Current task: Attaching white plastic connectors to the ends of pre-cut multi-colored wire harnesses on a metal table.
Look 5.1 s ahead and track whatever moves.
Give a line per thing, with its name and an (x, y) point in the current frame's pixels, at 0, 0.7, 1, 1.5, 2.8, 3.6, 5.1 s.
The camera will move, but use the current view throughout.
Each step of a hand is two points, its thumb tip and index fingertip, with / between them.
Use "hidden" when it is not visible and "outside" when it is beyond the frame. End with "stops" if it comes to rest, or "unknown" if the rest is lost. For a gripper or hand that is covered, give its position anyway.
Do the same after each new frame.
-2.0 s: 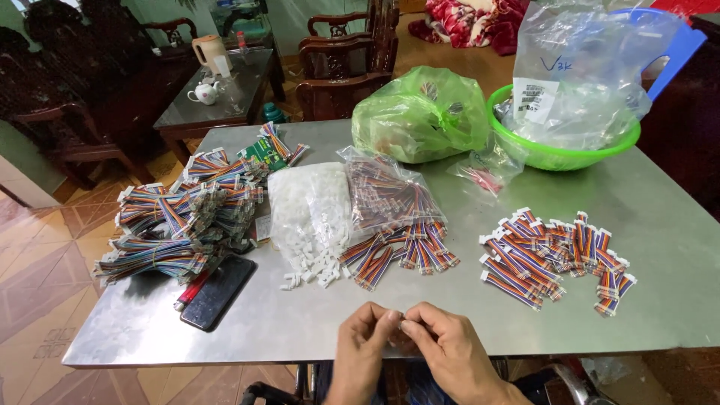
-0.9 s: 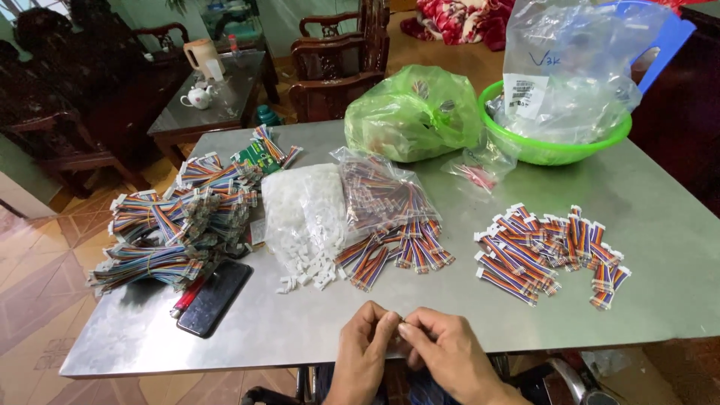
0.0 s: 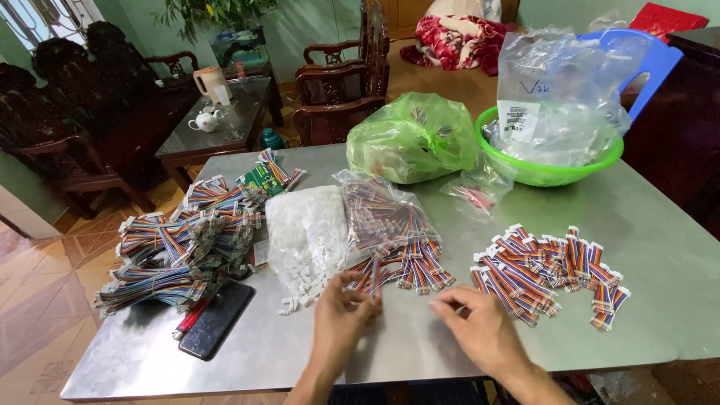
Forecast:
multi-colored wire harness: (375, 277) (406, 340) (403, 358) (405, 364) (409, 329) (409, 335) (407, 340)
small white plastic connector: hidden hidden hidden hidden (378, 320) (388, 330) (393, 337)
left hand: (378, 300)/(363, 279) (408, 365)/(392, 327) (392, 338)/(394, 329) (392, 334)/(389, 343) (384, 321)/(381, 320) (386, 325)/(393, 320) (389, 336)/(398, 330)
right hand: (434, 310)/(429, 305) (394, 330)/(406, 344) (392, 340)/(401, 356) (389, 344)/(408, 363) (403, 331)/(397, 333) (402, 334)/(403, 344) (400, 337)/(403, 351)

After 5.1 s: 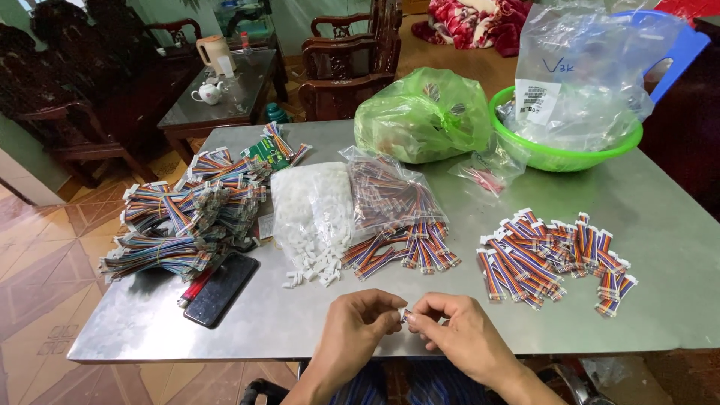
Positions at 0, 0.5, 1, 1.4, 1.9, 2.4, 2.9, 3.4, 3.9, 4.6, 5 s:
multi-colored wire harness: (416, 318) (416, 318) (405, 321) (406, 328) (406, 324) (495, 270) (496, 275) stops
small white plastic connector: (402, 315) (400, 315) (400, 312) (428, 294) (453, 278) (476, 262) (478, 259) stops
multi-colored wire harness: hidden hidden hidden hidden hidden hidden (376, 251) (412, 300) (410, 341) (419, 352) (399, 319)
left hand: (397, 314)/(406, 309) (398, 312)/(403, 309) (399, 307)/(398, 325) (399, 307)/(397, 325) (395, 307)/(391, 324) (371, 280)/(368, 269) (370, 275)/(365, 248) (412, 317)/(391, 279) (401, 314)/(405, 313) (410, 318)/(404, 322) (392, 308)/(390, 321)
right hand: (407, 316)/(410, 329) (405, 319)/(405, 332) (402, 321)/(403, 333) (405, 321)/(409, 332) (399, 325)/(403, 337) (475, 271)/(483, 271) (462, 273)/(463, 275) (401, 307)/(406, 320) (395, 321)/(407, 339) (401, 332)/(415, 344) (397, 322)/(397, 333)

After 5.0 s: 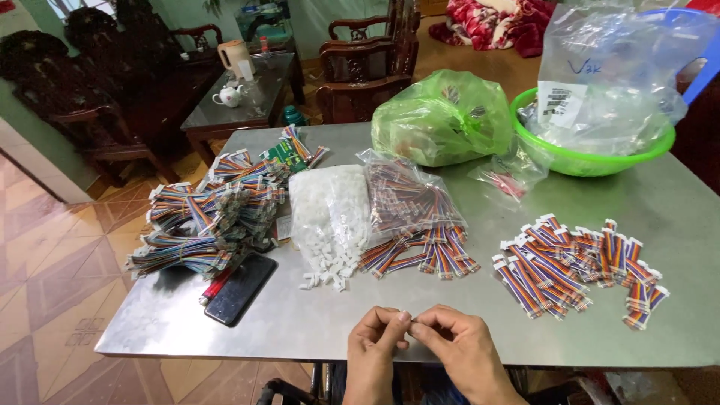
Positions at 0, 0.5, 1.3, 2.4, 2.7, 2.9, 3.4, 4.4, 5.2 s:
multi-colored wire harness: (414, 324) (435, 316) (437, 309) (435, 321) (433, 322) (430, 321) (434, 318) (423, 323) (425, 324)
left hand: (407, 313)/(404, 326) (349, 282)/(342, 281) (408, 306)/(412, 303) (413, 311)/(421, 306) (415, 317)/(421, 308) (414, 316)/(421, 310) (414, 314)/(421, 310) (418, 315)/(419, 328) (419, 310)/(419, 323)
right hand: (412, 327)/(412, 339) (427, 315)/(429, 330) (427, 311)/(423, 319) (425, 320)/(430, 336) (428, 320)/(433, 336) (428, 320)/(428, 332) (425, 319)/(432, 332) (421, 325)/(431, 341) (421, 324)/(423, 336)

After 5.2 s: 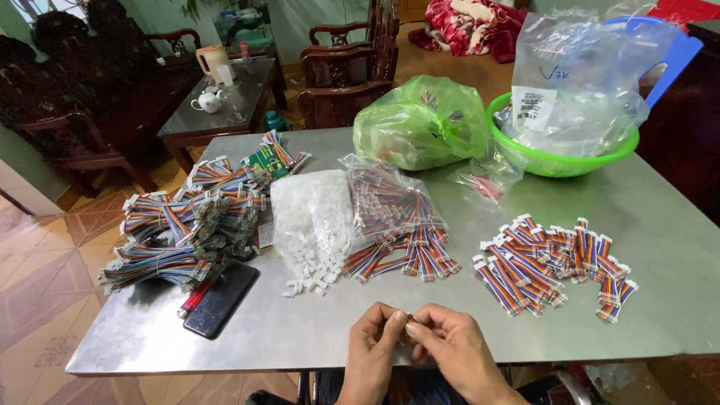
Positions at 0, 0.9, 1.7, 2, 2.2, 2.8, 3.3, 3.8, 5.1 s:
multi-colored wire harness: (409, 327) (498, 286) stops
multi-colored wire harness: (389, 267) (392, 276) (415, 310) (415, 327) (412, 338) (417, 350) (425, 355) (418, 318) (421, 324)
left hand: (404, 313)/(404, 327) (380, 297)/(376, 286) (411, 324)/(412, 340) (412, 346)/(414, 357) (406, 324)/(400, 318) (412, 321)/(413, 324) (408, 321)/(401, 327) (352, 313)/(352, 298) (390, 308)/(398, 303)
right hand: (407, 327)/(409, 339) (427, 298)/(424, 296) (406, 317)/(408, 326) (405, 316)/(417, 329) (400, 325)/(413, 340) (405, 330)/(425, 344) (403, 334)/(427, 349) (408, 320)/(408, 329) (406, 323)/(403, 332)

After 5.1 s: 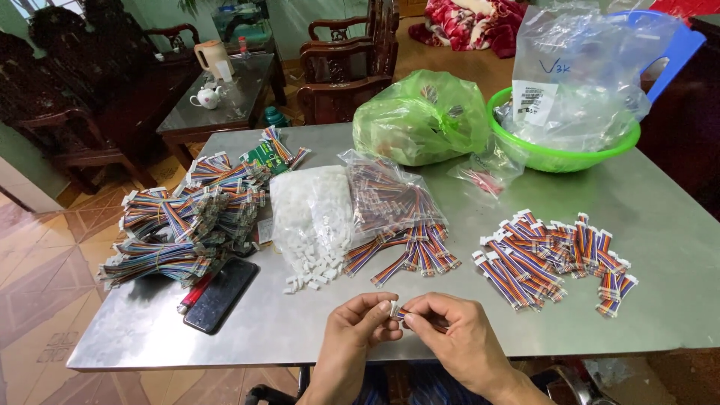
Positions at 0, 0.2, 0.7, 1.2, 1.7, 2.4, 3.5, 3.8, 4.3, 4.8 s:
multi-colored wire harness: (421, 318) (422, 319) (416, 322) (422, 325) (420, 318) (420, 318) (409, 326) (411, 334) (433, 316) (489, 277)
small white plastic connector: (393, 307) (395, 308) (404, 320) (398, 318) (399, 315) (400, 315) hidden hidden (419, 304) (468, 264)
multi-colored wire harness: hidden hidden hidden hidden hidden hidden hidden hidden (391, 269) (377, 251)
left hand: (389, 303)/(398, 298) (392, 305)/(399, 300) (398, 319)/(404, 310) (395, 317)/(400, 311) (402, 313)/(404, 312) (398, 314)/(404, 310) (405, 313)/(406, 329) (400, 312)/(399, 328) (410, 303)/(412, 312) (367, 280)/(375, 264)
right hand: (406, 318)/(402, 327) (407, 318)/(403, 326) (414, 323)/(417, 338) (411, 324)/(412, 333) (409, 315)/(407, 325) (407, 326)/(410, 334) (409, 329)/(415, 343) (404, 322)/(404, 338) (421, 318)/(421, 325) (483, 276)/(489, 263)

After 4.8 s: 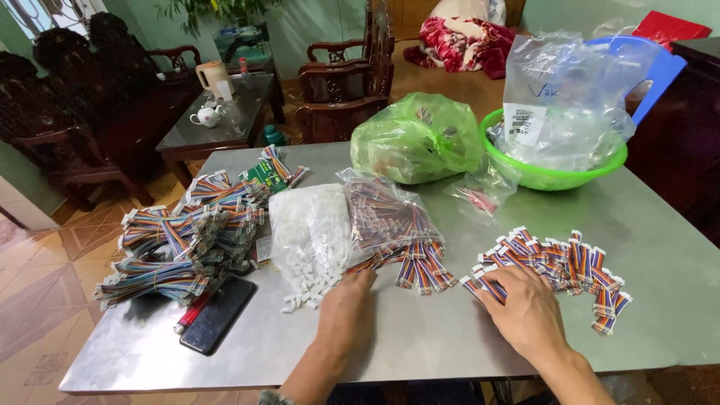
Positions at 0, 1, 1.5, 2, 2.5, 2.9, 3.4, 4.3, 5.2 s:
multi-colored wire harness: (375, 268) (411, 347) (418, 376) (422, 321) (412, 326) (414, 329) (412, 336) stops
small white plastic connector: hidden hidden hidden (308, 304) (349, 317) (387, 329) (389, 328) (395, 336) (395, 338)
left hand: (364, 297)/(372, 281) (398, 345)/(394, 322) (401, 336)/(398, 345) (317, 310)/(316, 296) (353, 326)/(358, 320) (392, 330)/(391, 327) (384, 322)/(392, 319) (391, 332)/(398, 326) (395, 335)/(399, 336)
right hand: (479, 292)/(485, 279) (398, 334)/(410, 345) (395, 353)/(412, 365) (414, 322)/(412, 333) (401, 327)/(401, 337) (403, 330)/(401, 341) (401, 335)/(400, 346) (405, 337)/(412, 356) (402, 337)/(403, 353)

